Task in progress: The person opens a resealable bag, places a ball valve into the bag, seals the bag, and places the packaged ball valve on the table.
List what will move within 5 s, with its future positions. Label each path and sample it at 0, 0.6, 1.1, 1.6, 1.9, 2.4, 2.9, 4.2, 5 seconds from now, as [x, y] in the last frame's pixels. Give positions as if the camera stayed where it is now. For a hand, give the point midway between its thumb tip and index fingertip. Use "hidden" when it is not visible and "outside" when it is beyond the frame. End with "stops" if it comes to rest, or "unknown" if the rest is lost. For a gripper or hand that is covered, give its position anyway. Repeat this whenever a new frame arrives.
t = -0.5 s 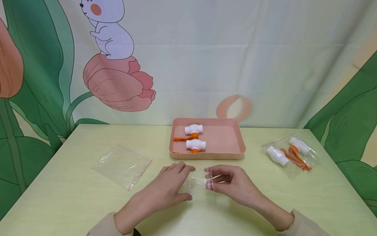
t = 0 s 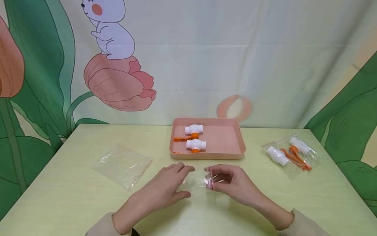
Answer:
clear resealable bag with red strip: [191, 184] [190, 184] [191, 184] [191, 185] [191, 186] [191, 186] [191, 186] [182, 178] [178, 173]
white ball valve with orange handle: [196, 146] [196, 146] [196, 146] [196, 146] [195, 146] [195, 146] [196, 145] [214, 138] [222, 147]
left hand: [188, 175] [186, 174] [186, 174] [186, 175] [187, 176] [186, 176] [187, 175] [179, 169] [177, 162]
right hand: [201, 171] [207, 161] [206, 146] [200, 141] [198, 142] [196, 142] [197, 140] [214, 133] [222, 140]

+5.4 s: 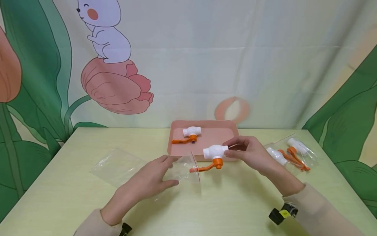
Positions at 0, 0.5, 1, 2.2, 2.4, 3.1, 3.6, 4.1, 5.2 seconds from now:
clear resealable bag with red strip: [178, 174] [180, 175] [182, 174] [185, 174] [185, 174] [187, 174] [190, 175] stops
white ball valve with orange handle: [216, 156] [210, 161] [208, 162] [202, 165] [202, 165] [200, 166] [197, 168] stops
left hand: [176, 164] [180, 164] [182, 164] [186, 165] [186, 165] [189, 166] [191, 166] [193, 167] [193, 168]
right hand: [216, 146] [211, 150] [209, 151] [205, 155] [204, 154] [202, 156] [198, 157] stops

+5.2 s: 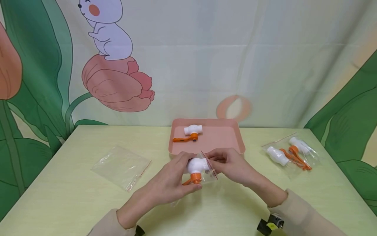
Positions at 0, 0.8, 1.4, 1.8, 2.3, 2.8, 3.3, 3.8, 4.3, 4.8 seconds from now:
clear resealable bag with red strip: [193, 174] [195, 174] [198, 174] [196, 175] [191, 174] [196, 173] [199, 174] [199, 175] [199, 175] [202, 177]
white ball valve with orange handle: [196, 169] [199, 171] [199, 174] [195, 173] [189, 171] [195, 170] [199, 172] [199, 173] [199, 173] [201, 175]
left hand: [195, 166] [197, 163] [194, 157] [187, 157] [180, 154] [181, 155] [183, 158] [183, 159] [185, 158] [187, 160]

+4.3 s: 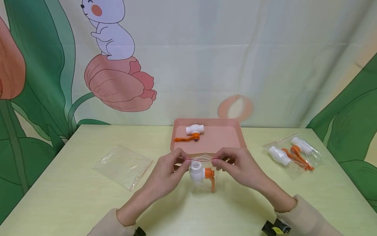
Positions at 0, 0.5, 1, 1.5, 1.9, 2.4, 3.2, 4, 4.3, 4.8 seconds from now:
clear resealable bag with red strip: [201, 175] [203, 177] [203, 178] [204, 178] [203, 178] [204, 179] stops
white ball valve with orange handle: [201, 173] [203, 175] [202, 177] [204, 177] [202, 178] [203, 179] stops
left hand: [186, 157] [189, 160] [189, 161] [192, 161] [192, 161] [192, 161] [192, 162] [195, 162] stops

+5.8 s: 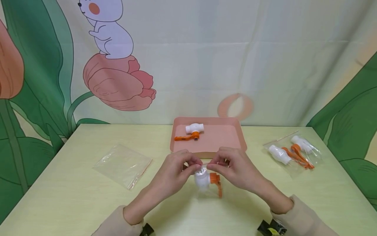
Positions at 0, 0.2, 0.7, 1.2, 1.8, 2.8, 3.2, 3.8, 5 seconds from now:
clear resealable bag with red strip: [207, 180] [207, 179] [207, 178] [208, 176] [210, 168] [216, 167] [230, 165] [257, 167] [274, 170]
white ball valve with orange handle: [206, 179] [207, 179] [207, 178] [206, 176] [205, 169] [214, 168] [229, 167] [256, 168] [271, 170]
left hand: [196, 162] [196, 162] [194, 161] [193, 159] [189, 156] [196, 160] [196, 168] [186, 175] [176, 173]
right hand: [203, 163] [203, 163] [207, 160] [212, 153] [201, 163] [208, 164] [221, 162] [245, 163] [259, 167]

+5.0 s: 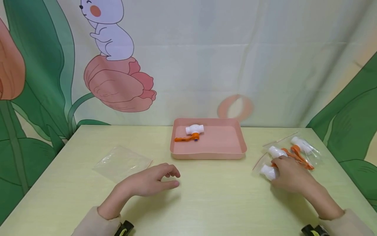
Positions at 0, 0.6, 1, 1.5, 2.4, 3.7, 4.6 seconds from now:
clear resealable bag with red strip: [273, 171] [278, 168] [280, 170] stops
clear resealable bag with red strip: [123, 167] [123, 167] [123, 167] [123, 167] [131, 173] [136, 175] [150, 184]
left hand: [176, 173] [174, 173] [173, 170] [162, 163] [151, 169] [152, 167] [165, 170]
right hand: [259, 168] [262, 162] [258, 162] [247, 160] [239, 164] [235, 169] [223, 172]

